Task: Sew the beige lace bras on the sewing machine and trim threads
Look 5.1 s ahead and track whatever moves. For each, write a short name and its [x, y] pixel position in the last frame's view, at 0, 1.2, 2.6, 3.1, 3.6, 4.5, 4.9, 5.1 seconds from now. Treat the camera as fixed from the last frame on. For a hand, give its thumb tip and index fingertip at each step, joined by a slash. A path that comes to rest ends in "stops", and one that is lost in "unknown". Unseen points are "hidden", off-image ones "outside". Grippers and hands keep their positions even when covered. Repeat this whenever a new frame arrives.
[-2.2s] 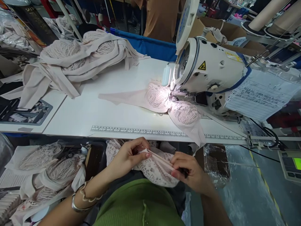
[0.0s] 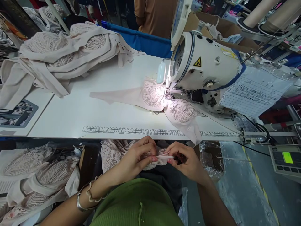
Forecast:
beige lace bra: [161, 159] [158, 160] [152, 162] [173, 192] [134, 157] [138, 131] stops
black thread snips: [179, 159] [189, 149] [171, 165] [237, 205] [163, 152] [172, 122] [176, 110] [175, 109]
left hand: [157, 155]/[154, 161] [165, 152]/[163, 159] [159, 145]/[159, 149] [162, 174]/[172, 169] [123, 151]/[127, 154] [158, 106]/[158, 111] [156, 106]/[163, 104] [155, 103]/[164, 103]
right hand: [167, 159]/[170, 160] [181, 143]/[175, 154] [162, 168]/[172, 173] [207, 219]/[188, 198] [163, 152]/[163, 153] [178, 100]/[178, 101] [180, 107]/[169, 103] [180, 108]/[167, 103]

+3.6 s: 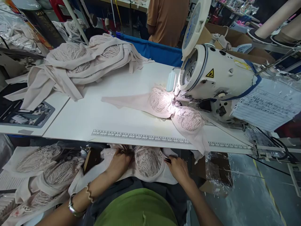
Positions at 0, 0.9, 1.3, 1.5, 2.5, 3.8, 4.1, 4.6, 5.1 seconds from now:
beige lace bra: [139, 163] [145, 144] stops
beige lace bra: [173, 111] [172, 110] [172, 109] [171, 109] [173, 110] [169, 107] [168, 107] [165, 105] [162, 102]
black thread snips: [167, 159] [178, 129] [183, 117] [182, 116] [183, 115] [181, 116] [183, 118] stops
left hand: [128, 157]/[132, 160] [165, 113]/[165, 117] [163, 112]/[170, 111] [162, 110]/[171, 110] [171, 117]/[171, 111] [172, 115]/[172, 118] [169, 113]/[169, 117] [168, 108]/[170, 113] [167, 107]/[166, 113]
right hand: [168, 160]/[168, 161] [186, 108]/[185, 108] [187, 114]/[176, 109] [187, 116]/[174, 109] [184, 115]/[179, 113] [182, 115]/[174, 108] [185, 115]/[177, 115] [181, 113]/[174, 115] [179, 112]/[173, 114]

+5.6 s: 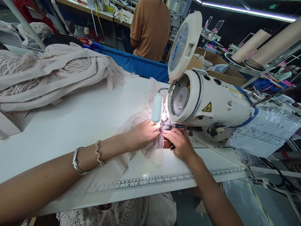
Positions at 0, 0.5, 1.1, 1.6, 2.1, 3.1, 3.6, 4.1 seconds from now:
beige lace bra: [148, 126] [148, 123] [147, 122] [147, 119] [145, 116] [143, 107] stops
beige lace bra: hidden hidden hidden hidden hidden [44, 70] [28, 71] [103, 194]
black thread snips: [172, 147] [171, 147] [173, 149] [175, 151] [173, 147] [176, 159] [174, 163] [191, 214]
left hand: [155, 132]/[156, 139] [154, 132]/[154, 138] [158, 134]/[155, 135] [156, 141]/[159, 142] [152, 132]/[159, 135] [78, 87]/[60, 68] outside [64, 168]/[64, 154]
right hand: [172, 137]/[162, 135] [171, 137]/[162, 137] [171, 138]/[164, 141] [168, 139]/[168, 146] [174, 137]/[165, 139] [182, 153]/[167, 153] [178, 161]/[165, 159] [157, 215]/outside

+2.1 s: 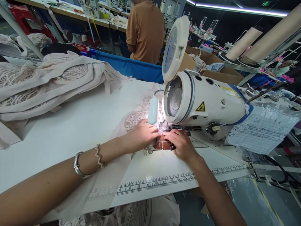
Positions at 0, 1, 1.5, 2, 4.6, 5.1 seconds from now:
beige lace bra: [143, 118] [141, 109] stops
beige lace bra: hidden [41, 79] [25, 81] [96, 198] [141, 160] [171, 165]
black thread snips: [173, 148] [176, 159] [173, 164] [189, 216] [157, 173] [178, 154]
left hand: [150, 134]/[158, 137] [75, 93]/[57, 77] outside [58, 175]/[57, 161] [109, 128]/[105, 124] [164, 163]/[170, 155]
right hand: [173, 137]/[164, 140] [181, 154]/[166, 155] [178, 162]/[164, 161] [154, 218]/outside [154, 175]/[152, 177] [179, 156]/[184, 163]

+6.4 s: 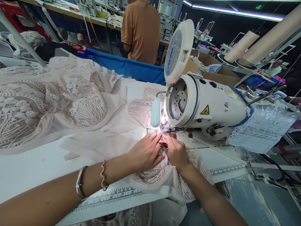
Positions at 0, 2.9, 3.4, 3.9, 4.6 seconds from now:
beige lace bra: [167, 168] [161, 155] [161, 151] [162, 147] [164, 145]
black thread snips: [164, 145] [169, 148] [171, 146] [172, 145] [178, 154]
left hand: [163, 155]/[161, 145] [160, 150]/[160, 152] [160, 151]/[159, 144] [162, 153]/[159, 140] [163, 152]/[161, 142]
right hand: [165, 139]/[162, 138] [176, 148]/[163, 134] [175, 144]/[162, 135] [174, 139]/[162, 137] [183, 147]/[167, 143]

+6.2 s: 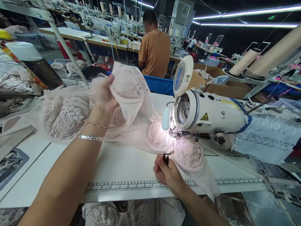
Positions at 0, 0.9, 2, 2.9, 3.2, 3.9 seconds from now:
beige lace bra: [131, 91] [85, 65] hidden outside outside outside
black thread snips: [166, 159] [153, 138] hidden [195, 219] outside outside
left hand: [115, 75]/[123, 74] outside/[60, 33] outside outside outside outside
right hand: [160, 155]/[158, 170] [147, 131]/[143, 143] unknown

